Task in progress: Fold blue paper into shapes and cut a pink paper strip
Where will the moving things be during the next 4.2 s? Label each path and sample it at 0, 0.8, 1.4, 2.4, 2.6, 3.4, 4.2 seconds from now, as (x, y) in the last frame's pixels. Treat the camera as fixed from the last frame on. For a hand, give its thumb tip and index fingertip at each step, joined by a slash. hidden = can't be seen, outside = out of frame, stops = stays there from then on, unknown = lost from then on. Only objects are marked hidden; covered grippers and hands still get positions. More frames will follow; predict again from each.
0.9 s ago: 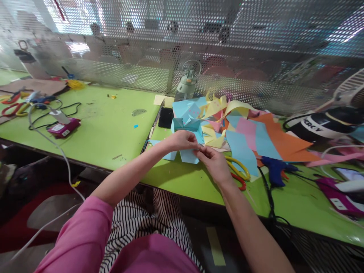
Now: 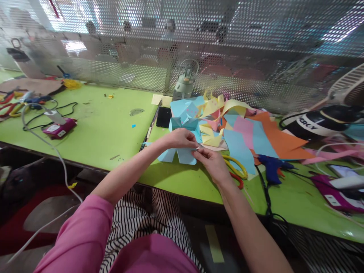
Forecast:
blue folded paper glasses: (177, 153) (175, 148) (174, 148) (179, 145) (173, 144) (176, 148) (179, 149)
left hand: (197, 146)/(193, 148) (193, 137)/(189, 139) (191, 142)/(187, 144) (189, 140)/(183, 142) (170, 138)/(169, 139) (169, 142)/(171, 142) (156, 140)/(157, 138)
right hand: (191, 151)/(194, 156) (192, 149)/(191, 155) (188, 152)/(190, 152) (194, 148)/(193, 154) (197, 146)/(195, 150) (188, 147)/(189, 149) (182, 141)/(182, 141)

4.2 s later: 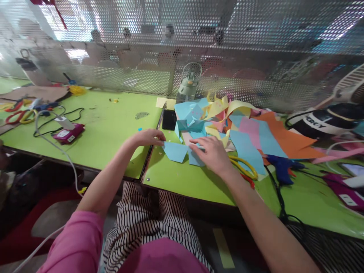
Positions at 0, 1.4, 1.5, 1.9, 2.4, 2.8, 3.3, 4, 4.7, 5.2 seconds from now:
blue folded paper glasses: (187, 152) (190, 167) (190, 167) (189, 166) (188, 164) (187, 164) (187, 165) (189, 167) (188, 168) (187, 165)
left hand: (163, 143)/(164, 141) (190, 213)/(187, 183) (190, 215)/(187, 183) (186, 214)/(183, 189) (189, 216)/(192, 185) (190, 218)/(190, 184) (178, 154)/(188, 144) (187, 166)/(192, 157) (186, 166)/(193, 156) (183, 191)/(185, 180)
right hand: (190, 143)/(190, 144) (201, 181)/(205, 186) (200, 179)/(204, 185) (198, 176)/(205, 183) (197, 174)/(206, 183) (197, 175)/(204, 180) (197, 180)/(196, 178) (197, 180)/(195, 178) (195, 185)/(195, 179) (195, 183)/(196, 177)

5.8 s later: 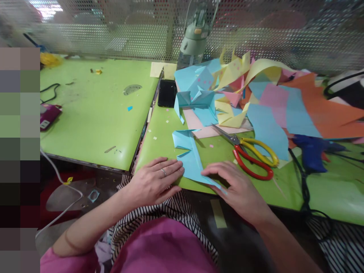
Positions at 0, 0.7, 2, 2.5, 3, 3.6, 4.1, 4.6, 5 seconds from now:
blue folded paper glasses: (191, 154) (192, 155) (190, 168) (198, 163) (203, 160) (203, 155) (202, 153) (200, 145) (199, 144)
left hand: (181, 189)/(185, 170) (183, 199)/(185, 176) (183, 194)/(190, 190) (185, 158)/(187, 154) (191, 145)/(181, 149) (184, 136)/(180, 146) (187, 137)/(181, 146) (180, 132)/(174, 141) (178, 131)/(174, 140)
right hand: (207, 176)/(203, 170) (207, 176)/(211, 183) (199, 195)/(197, 191) (204, 156)/(206, 163) (184, 149)/(208, 154) (183, 146)/(197, 151) (185, 147)/(202, 150) (231, 118)/(234, 118) (220, 137)/(216, 135)

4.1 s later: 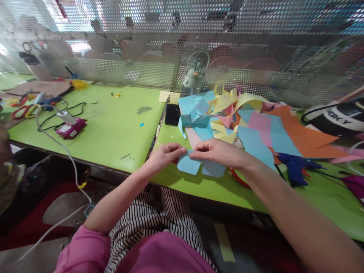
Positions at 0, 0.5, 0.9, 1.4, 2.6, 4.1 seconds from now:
blue folded paper glasses: (200, 162) (198, 156) (198, 155) (198, 153) (217, 147) (190, 160)
left hand: (188, 149)/(184, 156) (183, 145)/(179, 152) (182, 144)/(178, 151) (183, 146)/(179, 152) (194, 170)/(196, 148) (174, 150)/(175, 150)
right hand: (187, 156)/(200, 160) (220, 136)/(223, 137) (213, 150)/(211, 149) (213, 148)/(211, 149) (211, 135)/(211, 144) (210, 161)/(205, 158)

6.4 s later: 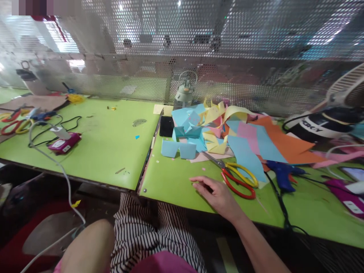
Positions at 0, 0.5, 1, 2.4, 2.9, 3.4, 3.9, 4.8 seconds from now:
blue folded paper glasses: (179, 149) (179, 149) (179, 149) (181, 143) (180, 148) (185, 161) (185, 168) (182, 171)
right hand: (194, 183)/(190, 182) (194, 185)/(190, 184) (195, 182)/(191, 183) (234, 169)/(228, 168) (306, 175)/(298, 175) (222, 174)/(218, 169) (202, 161)/(199, 169) (189, 175)/(182, 169)

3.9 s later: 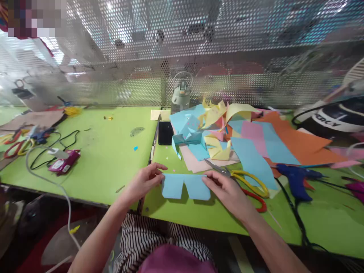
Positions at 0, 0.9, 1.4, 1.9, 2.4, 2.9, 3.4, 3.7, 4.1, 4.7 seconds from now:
blue folded paper glasses: (185, 184) (183, 185) (182, 183) (182, 184) (185, 182) (188, 172) (187, 173) (187, 173) (186, 173) (184, 173)
left hand: (163, 174)/(167, 171) (189, 218)/(183, 182) (180, 194)/(181, 191) (181, 204)/(184, 193) (179, 194)/(173, 159) (162, 165)/(177, 165) (189, 182)/(187, 180) (189, 179)/(187, 178) (187, 176)/(188, 175) (186, 172)/(185, 177)
right hand: (203, 175)/(201, 182) (191, 190)/(183, 182) (188, 195)/(188, 190) (186, 198)/(186, 192) (198, 178)/(195, 175) (202, 174)/(198, 172) (200, 174)/(198, 174) (193, 180)/(189, 178) (193, 179)/(186, 176) (192, 179)/(194, 174)

